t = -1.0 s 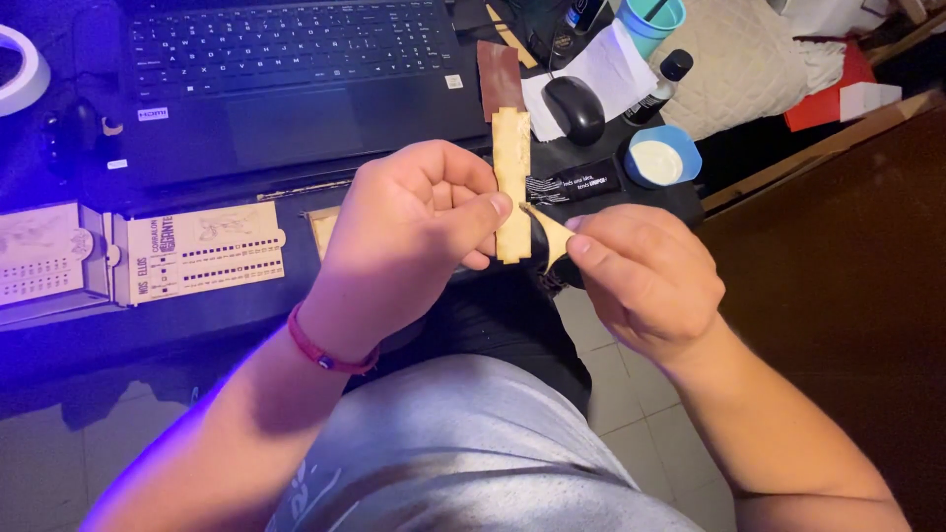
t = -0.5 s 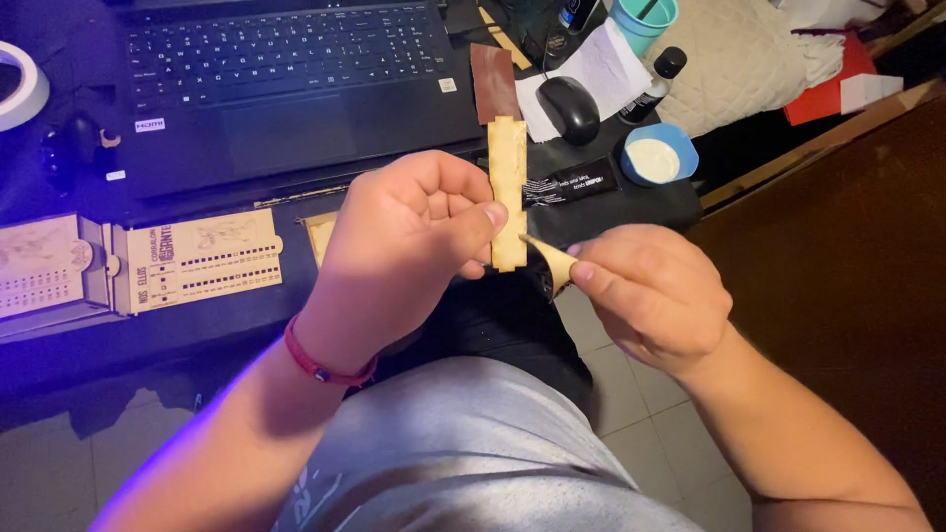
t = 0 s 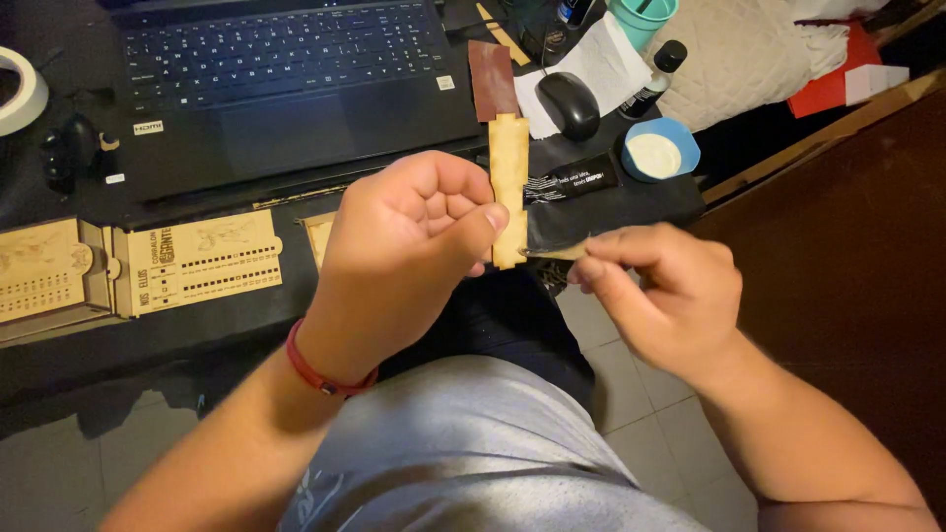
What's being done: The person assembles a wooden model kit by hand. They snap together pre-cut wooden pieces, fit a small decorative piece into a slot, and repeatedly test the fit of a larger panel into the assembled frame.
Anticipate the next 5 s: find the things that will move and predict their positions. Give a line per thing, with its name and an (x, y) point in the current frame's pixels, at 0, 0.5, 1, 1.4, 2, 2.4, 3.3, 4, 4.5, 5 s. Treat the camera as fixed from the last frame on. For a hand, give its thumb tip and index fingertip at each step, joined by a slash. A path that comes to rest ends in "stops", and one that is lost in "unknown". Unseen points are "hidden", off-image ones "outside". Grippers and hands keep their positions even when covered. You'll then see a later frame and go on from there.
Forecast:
long notched wooden strip: (508, 191) (538, 206) (518, 199) (523, 211) (532, 217) (540, 225) (527, 205) (522, 215) (521, 228) (529, 257)
small curved pointed wooden piece: (569, 253) (571, 252) (576, 258) (575, 247) (581, 259) (596, 254) (570, 304) (575, 282) (568, 294) (582, 272)
left hand: (495, 214)/(496, 215) (514, 234)/(517, 233) (504, 216)/(503, 217) (509, 227)/(510, 228) (517, 233)/(517, 233) (526, 243)/(527, 241) (516, 223)/(516, 216) (509, 233)/(510, 228) (502, 248)/(508, 244) (523, 273)/(521, 292)
right hand: (587, 258)/(593, 248) (588, 251)/(583, 219) (599, 271)/(609, 239) (608, 249)/(597, 233) (617, 274)/(591, 256) (594, 259)/(591, 247) (595, 300)/(576, 290) (581, 284)/(576, 276) (577, 293)/(567, 285) (603, 273)/(593, 264)

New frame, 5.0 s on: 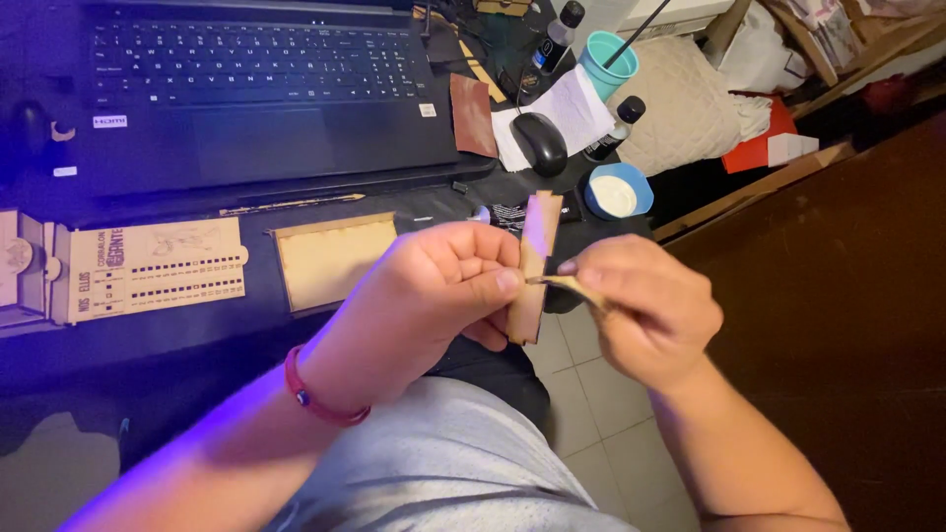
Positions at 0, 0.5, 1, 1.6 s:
long notched wooden strip: (534, 267) (541, 281) (544, 296) (543, 301)
small curved pointed wooden piece: (573, 285) (568, 311) (593, 297) (628, 262)
left hand: (529, 281)/(523, 299) (531, 289)/(538, 297) (535, 305)/(546, 311) (536, 310)/(533, 317)
right hand: (591, 288)/(584, 279) (578, 320)/(580, 310) (603, 301)/(609, 288) (657, 269)/(654, 271)

